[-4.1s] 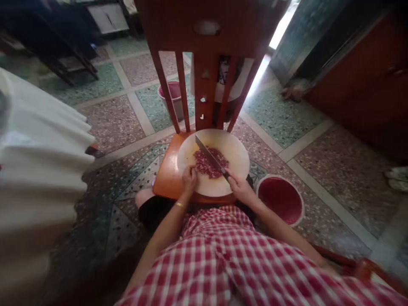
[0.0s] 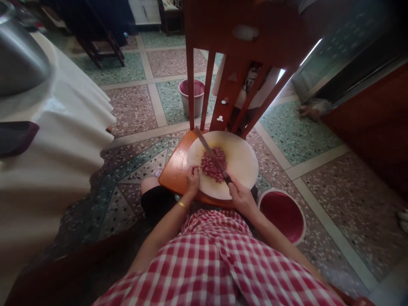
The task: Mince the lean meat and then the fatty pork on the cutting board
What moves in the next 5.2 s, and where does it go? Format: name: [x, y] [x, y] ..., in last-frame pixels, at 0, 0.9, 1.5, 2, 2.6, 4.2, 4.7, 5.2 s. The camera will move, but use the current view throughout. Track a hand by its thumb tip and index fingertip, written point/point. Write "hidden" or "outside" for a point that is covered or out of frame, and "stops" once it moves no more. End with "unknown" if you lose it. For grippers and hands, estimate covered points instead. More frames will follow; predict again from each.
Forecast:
steel cleaver with dark handle: hidden [209, 163] [211, 167] [210, 165] [212, 169] [220, 159] [222, 145] [220, 162]

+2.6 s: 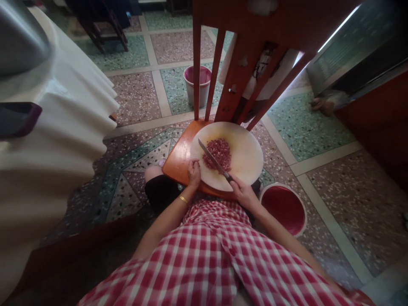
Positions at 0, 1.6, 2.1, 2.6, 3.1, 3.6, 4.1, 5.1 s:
steel cleaver with dark handle: [214, 161] [223, 150] [226, 136] [223, 153] [236, 149] [223, 136] [228, 163] [223, 151]
right hand: [232, 184]/[228, 173] [236, 174]/[234, 164] [242, 173]/[241, 160] [235, 174]/[232, 167] [251, 169]/[249, 165] [240, 146]/[238, 147] [251, 182]/[246, 172] [235, 176]/[232, 163]

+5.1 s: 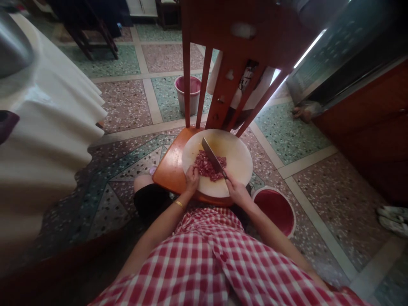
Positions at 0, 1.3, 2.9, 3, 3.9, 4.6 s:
steel cleaver with dark handle: [214, 158] [215, 147] [216, 144] [218, 143] [216, 192] [218, 156]
right hand: [226, 182]/[223, 170] [231, 181]/[229, 167] [230, 183]/[229, 169] [230, 184]/[229, 170] [242, 207]/[240, 199] [235, 167]/[233, 173]

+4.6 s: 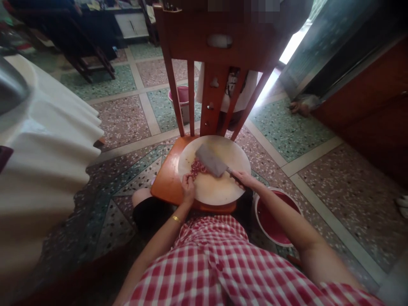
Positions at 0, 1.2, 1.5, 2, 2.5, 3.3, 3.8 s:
steel cleaver with dark handle: [214, 162] [188, 176] [208, 164] [219, 149] [202, 143] hidden hidden
pile of minced red meat: [201, 167] [206, 168] [214, 168] [209, 168] stops
left hand: [190, 178]/[192, 177] [173, 186]/[175, 185] [175, 186]/[177, 186] [183, 174]/[185, 172] [190, 178]/[193, 177] stops
right hand: [232, 172]/[230, 179] [200, 188]/[201, 183] [216, 174]/[213, 177] [228, 185]/[226, 176] [219, 183]/[218, 167] unknown

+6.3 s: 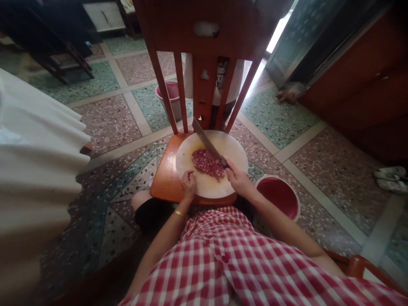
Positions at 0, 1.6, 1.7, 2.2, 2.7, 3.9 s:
steel cleaver with dark handle: hidden [212, 145] [222, 144] [229, 169] [214, 156] hidden
left hand: [191, 175]/[193, 172] [191, 175]/[194, 172] [191, 175]/[194, 173] [188, 167]/[192, 164] [172, 140]/[190, 132] [166, 108]/[187, 97]

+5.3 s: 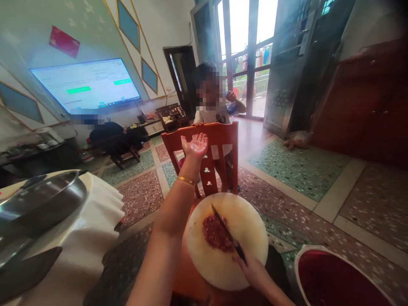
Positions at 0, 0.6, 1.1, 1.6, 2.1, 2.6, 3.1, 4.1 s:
steel cleaver with dark handle: [226, 229] [218, 231] [219, 229] [217, 222] [218, 208] [236, 213] [230, 208] [213, 211]
left hand: [186, 134]/[198, 130] [185, 237]/[188, 237] [199, 244]/[203, 244] [201, 245]/[205, 246] [202, 245]/[206, 246] [203, 245]/[206, 246] [204, 244]/[207, 246] [205, 247]/[209, 249]
right hand: [239, 258]/[237, 242] [233, 255]/[228, 234] [234, 253]/[230, 236] [236, 252]/[232, 234] [238, 246]/[234, 227] [253, 237]/[254, 229] [248, 213]/[246, 217] [231, 244]/[229, 227]

